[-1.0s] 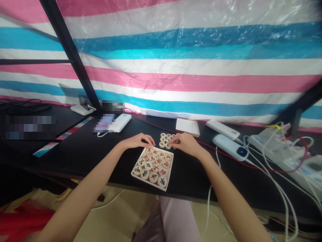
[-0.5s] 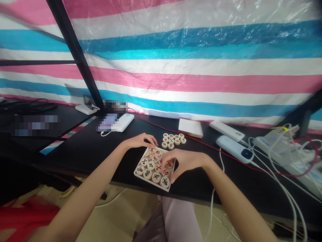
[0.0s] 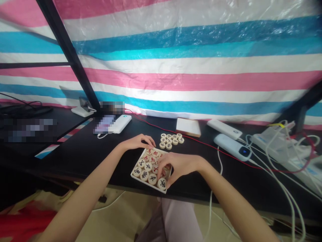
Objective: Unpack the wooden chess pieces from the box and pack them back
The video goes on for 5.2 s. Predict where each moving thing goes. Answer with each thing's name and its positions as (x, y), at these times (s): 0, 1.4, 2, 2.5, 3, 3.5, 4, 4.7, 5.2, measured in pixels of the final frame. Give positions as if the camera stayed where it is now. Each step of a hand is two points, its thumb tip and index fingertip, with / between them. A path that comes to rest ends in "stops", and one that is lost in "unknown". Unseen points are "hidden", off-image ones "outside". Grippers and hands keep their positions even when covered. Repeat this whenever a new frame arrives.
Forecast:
white square chess box: (151, 169) (152, 169) (151, 170) (152, 169) (153, 169) (151, 171) (152, 171) (146, 172) (143, 177)
wooden chess piece, black character: (162, 183) hidden (175, 147) stops
wooden chess piece, black character: (148, 166) (148, 166) (153, 165) (181, 144) stops
wooden chess piece, black character: (152, 179) (152, 179) (152, 179) (152, 179) (152, 179) (155, 176) (161, 150) stops
right hand: (166, 191)/(160, 182) (159, 157)/(156, 152) (154, 170)/(151, 166) (183, 149)/(182, 145) (175, 147)/(176, 147) (154, 188)/(151, 180) (159, 156)/(155, 149) (163, 153)/(165, 152) (144, 176)/(132, 166)

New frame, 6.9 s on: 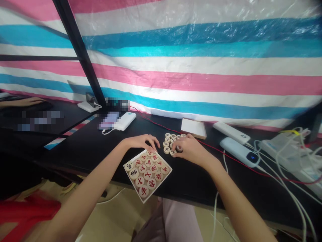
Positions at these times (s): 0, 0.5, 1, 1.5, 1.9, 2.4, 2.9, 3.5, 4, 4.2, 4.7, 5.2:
wooden chess piece, black character: (134, 173) (134, 173) (136, 174) (180, 153) (178, 152) (177, 152) (177, 152) (177, 152) (177, 152) (177, 152) hidden hidden
wooden chess piece, black character: (129, 166) (129, 166) (129, 166) (129, 166) (129, 166) (130, 167) (174, 151) (183, 152) stops
right hand: (173, 155)/(174, 152) (155, 160)/(150, 156) (138, 181)/(141, 179) (179, 154)/(181, 153) (178, 152)/(176, 154) (129, 173)/(133, 169) (173, 151)/(174, 149) (187, 150)/(187, 150) (188, 149)/(188, 142) (187, 151)/(187, 143) (163, 165)/(159, 158) (155, 158)/(154, 152)

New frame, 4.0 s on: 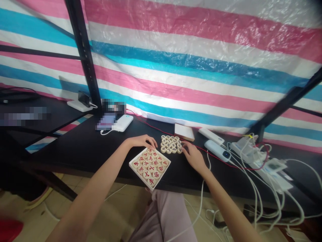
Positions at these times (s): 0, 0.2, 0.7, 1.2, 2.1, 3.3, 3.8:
wooden chess piece, red character: (155, 155) (155, 155) (155, 155) (155, 154) (158, 136) stops
wooden chess piece, red character: (160, 159) (160, 159) (160, 159) (160, 159) (160, 159) (156, 149) (159, 139)
right hand: (182, 148)/(181, 143) (182, 150)/(181, 143) (165, 160)/(161, 155) (157, 155)/(154, 151) (157, 135)/(159, 135) (155, 151)/(154, 150) (158, 139)/(159, 138)

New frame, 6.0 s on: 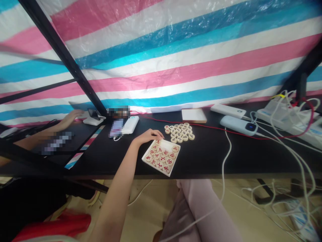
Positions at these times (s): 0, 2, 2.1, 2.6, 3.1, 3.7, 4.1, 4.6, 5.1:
wooden chess piece, red character: (176, 149) (176, 149) (176, 149) (174, 148) (171, 129) (167, 130) hidden hidden hidden
wooden chess piece, red character: (157, 143) (157, 143) (157, 143) (157, 143) (157, 143) (157, 143) (157, 140) (162, 136) (168, 136)
left hand: (162, 140)/(161, 142) (162, 140)/(161, 142) (162, 140)/(162, 142) (162, 139)/(162, 142) (162, 140)/(161, 142) (162, 139)/(163, 141) (160, 134)/(162, 138) (160, 139)/(162, 140) (160, 141)/(161, 142)

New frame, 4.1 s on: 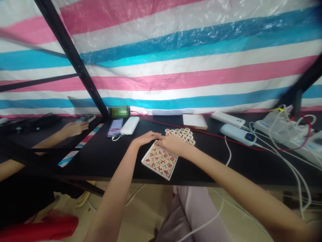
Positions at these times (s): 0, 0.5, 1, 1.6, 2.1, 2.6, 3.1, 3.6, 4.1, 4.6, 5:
wooden chess piece, red character: (158, 143) (163, 139) (169, 140) (169, 143) hidden hidden hidden hidden hidden hidden hidden
wooden chess piece, red character: (165, 157) (165, 157) (165, 157) (165, 157) (165, 157) (165, 154) (162, 131) stops
left hand: (161, 137)/(163, 142) (161, 142)/(163, 144) (161, 144)/(162, 145) (159, 143)/(161, 142) (159, 140)/(156, 138) (158, 139)/(156, 133) (157, 136)/(154, 131) (158, 135)/(155, 131) stops
right hand: (162, 147)/(159, 145) (165, 141)/(164, 136) (171, 143)/(169, 139) (170, 146)/(169, 142) (166, 158)/(162, 156) (164, 154)/(168, 151) (160, 132)/(162, 131) (163, 132)/(163, 129) (169, 130)/(169, 129) (165, 130)/(165, 131) (165, 130)/(164, 129)

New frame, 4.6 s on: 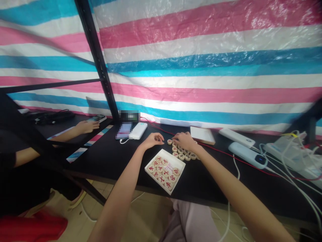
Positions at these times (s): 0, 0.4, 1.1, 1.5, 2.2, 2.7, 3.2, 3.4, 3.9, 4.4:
wooden chess piece, red character: (165, 162) (165, 162) (164, 161) (171, 148) (171, 146) (170, 146) hidden hidden hidden hidden
left hand: (165, 144)/(163, 141) (165, 145)/(163, 142) (164, 144)/(162, 141) (160, 140)/(161, 138) (158, 137)/(161, 135) (158, 136)/(161, 134) (155, 136)/(160, 133) (156, 137)/(161, 134) (159, 139)/(162, 136) (161, 139)/(162, 136)
right hand: (173, 139)/(172, 140) (173, 139)/(171, 138) (167, 164)/(163, 160) (170, 150)/(169, 147) (170, 147)/(171, 148) (169, 145)/(170, 146) (170, 151)/(167, 151) (166, 167)/(161, 163) (162, 161)/(157, 155) (164, 156)/(164, 155)

